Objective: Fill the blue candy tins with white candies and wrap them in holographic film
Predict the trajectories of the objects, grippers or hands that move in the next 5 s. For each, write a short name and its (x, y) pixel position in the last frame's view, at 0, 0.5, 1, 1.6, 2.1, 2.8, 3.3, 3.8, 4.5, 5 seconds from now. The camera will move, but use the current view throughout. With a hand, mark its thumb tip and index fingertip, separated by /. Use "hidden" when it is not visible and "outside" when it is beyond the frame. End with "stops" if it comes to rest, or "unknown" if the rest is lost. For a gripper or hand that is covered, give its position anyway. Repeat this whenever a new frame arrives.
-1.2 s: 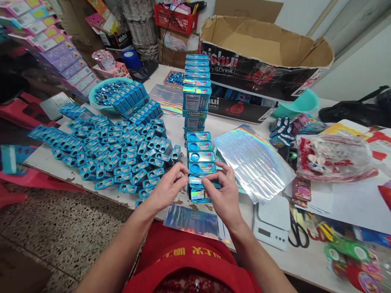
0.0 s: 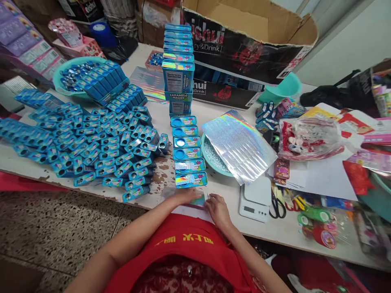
narrow holographic sticker strip: hidden hidden hidden hidden (203, 199) (224, 203) (181, 151) (181, 154) (187, 153) (187, 153)
right hand: (208, 202)/(206, 201) (204, 203)/(203, 192) (204, 204)/(201, 193) (205, 201)/(201, 193) (205, 205)/(202, 204) (231, 203)/(233, 207) (187, 152)/(190, 155) (188, 151)/(190, 153) (197, 148)/(200, 143) (204, 196)/(203, 189)

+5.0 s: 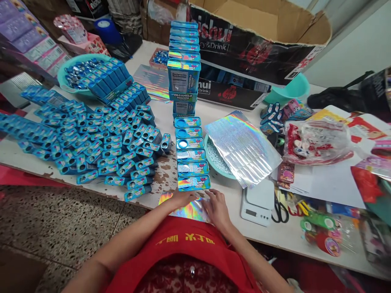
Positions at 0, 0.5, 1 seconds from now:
right hand: (206, 197)/(205, 191) (202, 205)/(198, 199) (201, 207)/(197, 202)

